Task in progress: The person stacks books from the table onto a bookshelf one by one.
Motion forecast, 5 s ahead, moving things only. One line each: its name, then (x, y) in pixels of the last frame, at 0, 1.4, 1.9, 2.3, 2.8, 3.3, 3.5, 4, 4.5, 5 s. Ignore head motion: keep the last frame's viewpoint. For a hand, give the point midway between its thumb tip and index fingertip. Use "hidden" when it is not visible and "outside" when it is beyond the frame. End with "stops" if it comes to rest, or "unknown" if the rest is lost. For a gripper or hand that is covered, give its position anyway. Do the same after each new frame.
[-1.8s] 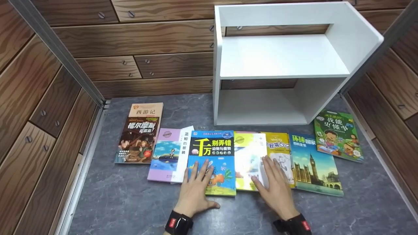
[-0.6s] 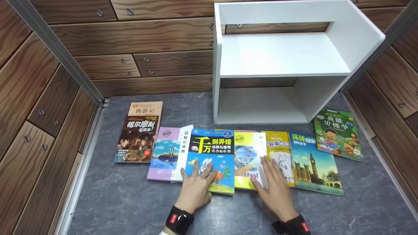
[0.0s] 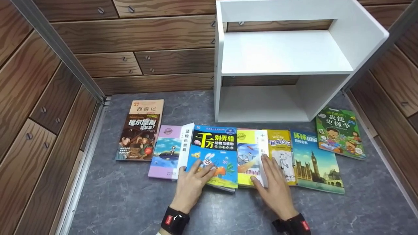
blue book with cartoon rabbit: (213, 156) (212, 147) (228, 148) (232, 148) (237, 146) (250, 135) (252, 136) (246, 155) (244, 159) (239, 145)
left hand: (217, 173) (216, 165) (232, 168) (238, 169) (242, 168) (230, 160) (221, 152) (208, 137) (214, 142) (205, 141)
right hand: (262, 168) (262, 170) (263, 168) (263, 162) (267, 158) (283, 146) (289, 142) (283, 146) (278, 147) (287, 138)

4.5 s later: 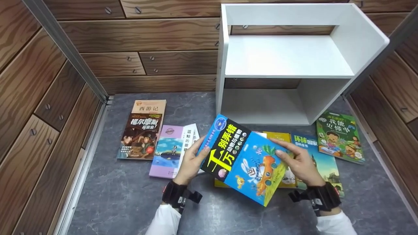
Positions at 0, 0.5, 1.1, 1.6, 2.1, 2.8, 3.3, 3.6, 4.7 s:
blue book with cartoon rabbit: (245, 160) (240, 146) (232, 139) (237, 136) (259, 123) (283, 92) (285, 82) (283, 77) (279, 55)
left hand: (215, 143) (207, 141) (203, 142) (207, 140) (227, 133) (245, 106) (255, 95) (255, 92) (252, 75)
right hand: (279, 148) (288, 140) (271, 149) (272, 154) (296, 145) (320, 116) (322, 99) (319, 93) (311, 73)

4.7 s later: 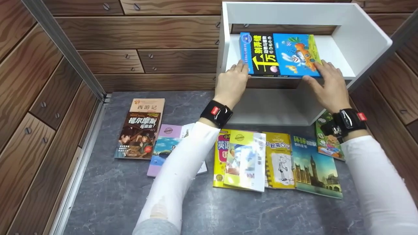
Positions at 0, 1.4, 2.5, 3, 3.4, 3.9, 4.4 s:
yellow and white paperback: (246, 160) (246, 160) (246, 160) (246, 160) (246, 160) (246, 150) (246, 146)
left hand: (254, 75) (253, 74) (233, 124) (225, 151) (228, 156) (237, 159) (240, 155)
right hand: (313, 74) (314, 71) (311, 100) (275, 140) (261, 153) (255, 159) (253, 160)

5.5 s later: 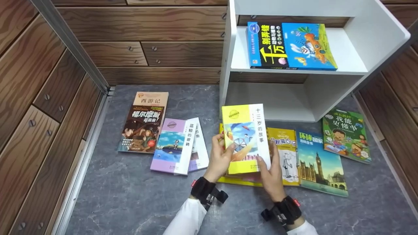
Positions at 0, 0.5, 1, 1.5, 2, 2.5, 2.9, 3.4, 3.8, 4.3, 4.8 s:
yellow and white paperback: (246, 138) (250, 141) (255, 148) (260, 162) (259, 159) (256, 149) (255, 148) (254, 146) (257, 141) (266, 124) (265, 117)
left hand: (236, 142) (239, 146) (235, 140) (240, 143) (241, 144) (236, 141) (233, 140) (231, 141) (234, 139) (242, 135) (248, 129)
right hand: (271, 150) (273, 153) (282, 156) (288, 160) (293, 151) (292, 152) (285, 152) (271, 158) (274, 155) (281, 134) (281, 125)

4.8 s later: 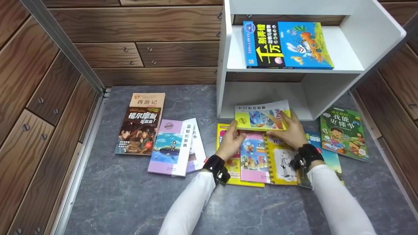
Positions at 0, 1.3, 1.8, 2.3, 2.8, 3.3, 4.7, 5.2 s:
yellow and white paperback: (263, 116) (260, 104) stops
left hand: (245, 129) (247, 125) (246, 122) (246, 122) (245, 125) (243, 130) (139, 138) (138, 140)
right hand: (279, 124) (272, 115) (272, 112) (273, 113) (272, 113) (277, 115) (278, 155) (278, 155)

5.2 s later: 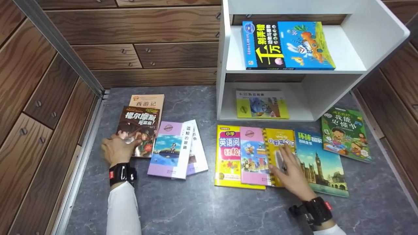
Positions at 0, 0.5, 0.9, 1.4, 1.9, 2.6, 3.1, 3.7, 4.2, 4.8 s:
dark brown Sherlock Holmes book: (137, 131) (139, 125) (146, 119) (186, 127) (222, 139) (232, 143) (239, 137) (238, 152) (239, 152) (242, 143)
left hand: (138, 142) (132, 132) (138, 130) (180, 140) (211, 151) (223, 154) (220, 142) (217, 135) (218, 142) (215, 138)
right hand: (279, 157) (277, 156) (272, 156) (260, 156) (251, 157) (257, 153) (264, 143) (262, 151) (265, 145) (285, 138)

